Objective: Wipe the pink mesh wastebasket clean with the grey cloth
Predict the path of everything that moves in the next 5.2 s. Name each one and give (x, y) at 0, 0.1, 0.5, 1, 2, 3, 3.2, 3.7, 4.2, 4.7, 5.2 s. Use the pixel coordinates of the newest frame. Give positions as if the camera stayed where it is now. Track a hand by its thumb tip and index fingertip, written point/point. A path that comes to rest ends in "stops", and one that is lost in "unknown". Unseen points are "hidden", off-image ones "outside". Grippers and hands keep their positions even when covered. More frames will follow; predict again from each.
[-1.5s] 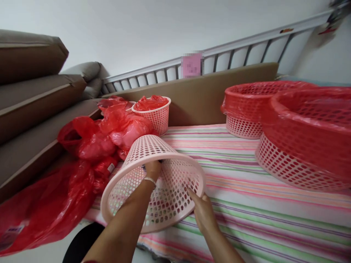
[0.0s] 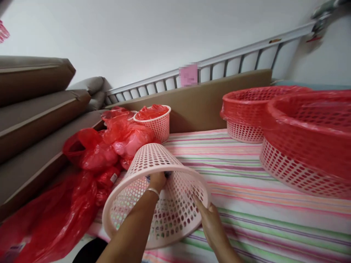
grey cloth: hidden (164, 173) (164, 173) (186, 234) (173, 192) (162, 175) (166, 192) (170, 221) (159, 174) (170, 204) (176, 234)
right hand: (193, 196)/(190, 194) (194, 195)/(191, 192) (194, 196)/(191, 193) (192, 201)/(190, 194) (195, 195)/(195, 191) (190, 203)/(188, 200) (189, 204)/(189, 199) (187, 202)/(188, 196) (188, 206)/(186, 198) (187, 206)/(186, 196) (193, 197)/(193, 195)

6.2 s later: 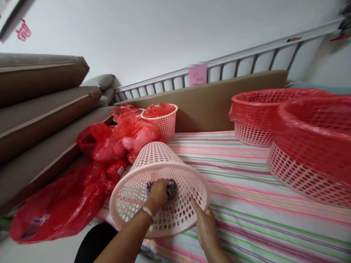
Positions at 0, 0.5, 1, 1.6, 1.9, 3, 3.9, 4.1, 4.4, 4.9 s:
pink mesh wastebasket: (159, 189) (161, 188) (158, 187) (158, 189) (158, 188) (185, 185) (178, 186) (179, 184) (185, 185) (159, 191)
grey cloth: (168, 188) (184, 224) (165, 170) (179, 225) (165, 176) (186, 207) (187, 197) hidden hidden hidden
left hand: (167, 190)/(169, 185) (180, 221)/(183, 219) (168, 167)/(166, 164) (179, 230)/(183, 225) (164, 180)/(167, 174) (174, 229)/(185, 208) (153, 214)/(159, 204) (160, 224)/(164, 204) (167, 227)/(168, 204) (129, 203)/(134, 184)
right hand: (191, 198)/(190, 195) (191, 199)/(190, 197) (189, 200)/(188, 195) (189, 200)/(187, 197) (189, 201)/(187, 196) (209, 211)/(204, 200) (191, 200)/(203, 187) unknown

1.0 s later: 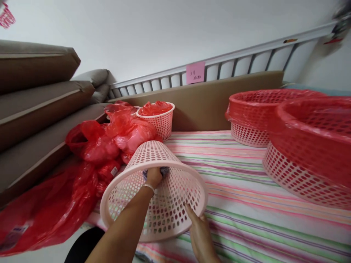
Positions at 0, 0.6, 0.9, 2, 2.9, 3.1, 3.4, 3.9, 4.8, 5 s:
pink mesh wastebasket: (154, 190) (154, 192) (153, 192) (182, 187) (175, 190) (176, 188) (182, 188) (155, 195) (164, 188) (161, 191)
grey cloth: (161, 172) (175, 231) (161, 178) (183, 214) (184, 201) hidden hidden hidden (175, 181) (172, 184)
left hand: (165, 168)/(163, 165) (175, 236)/(179, 231) (160, 183)/(163, 176) (170, 238)/(182, 216) (148, 219)/(154, 208) (155, 230)/(160, 208) (162, 232)/(164, 207) (123, 208)/(128, 186) (133, 212)/(138, 192) (129, 203)/(135, 191)
right hand: (186, 204)/(184, 198) (186, 204)/(184, 200) (186, 205)/(184, 199) (207, 216)/(201, 203) (188, 204)/(200, 190) unknown

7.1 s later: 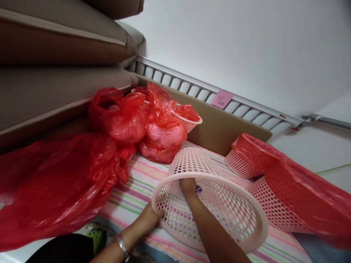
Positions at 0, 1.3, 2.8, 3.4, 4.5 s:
pink mesh wastebasket: (206, 201) (208, 205) (203, 204) (202, 203) (194, 198)
grey cloth: (196, 188) (185, 180) (176, 189) (178, 182) (163, 210)
left hand: (166, 211)/(168, 195) (172, 214)/(171, 213) (163, 204)/(163, 192) (162, 204)/(162, 196) (158, 196)/(157, 199)
right hand: (184, 177)/(183, 173) (184, 179)/(184, 177) (177, 195)/(178, 189) (179, 184)/(181, 178) (166, 216)/(164, 202)

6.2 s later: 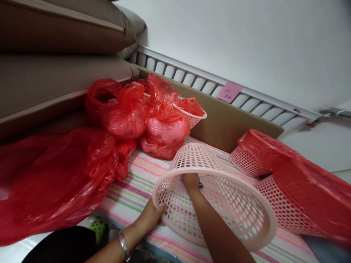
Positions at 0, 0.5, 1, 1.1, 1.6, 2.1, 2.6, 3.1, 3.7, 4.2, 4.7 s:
pink mesh wastebasket: (208, 199) (200, 193) (200, 194) (200, 195) (200, 195) (204, 196) (200, 196) (197, 195) (203, 195) (197, 195) (210, 203)
grey cloth: (192, 182) (176, 177) (175, 180) (178, 173) (181, 172) (174, 195) (194, 182) (162, 216) (193, 182) (167, 196) (197, 190)
left hand: (169, 203)/(169, 194) (160, 195)/(159, 190) (160, 197)/(160, 196) (161, 197)/(160, 197) (157, 194)/(160, 190) (168, 207)/(166, 198) unknown
right hand: (186, 171)/(185, 168) (178, 182)/(178, 176) (178, 184)/(179, 178) (181, 175)/(182, 171) (182, 173)/(182, 169) (178, 204)/(178, 192) (181, 168)/(180, 163) (168, 222)/(166, 203) (180, 170)/(180, 166) (172, 204)/(172, 192) (183, 177)/(183, 173)

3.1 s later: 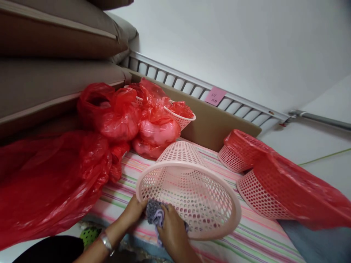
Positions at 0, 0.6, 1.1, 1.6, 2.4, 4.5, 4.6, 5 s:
pink mesh wastebasket: (188, 191) (193, 190) (188, 191) (199, 197) hidden hidden (182, 185) (180, 188)
grey cloth: (156, 215) (185, 180) (161, 195) (189, 187) (156, 215) (180, 179) (169, 177) (154, 196)
left hand: (153, 196)/(154, 189) (155, 199)/(156, 191) (153, 198)/(154, 190) (162, 208)/(162, 209) unknown
right hand: (162, 220)/(160, 202) (172, 170)/(173, 166) (165, 202)/(165, 191) (176, 176)/(176, 172) (163, 220)/(159, 203) (170, 166)/(169, 163) (168, 175)/(168, 170) (159, 205)/(159, 190)

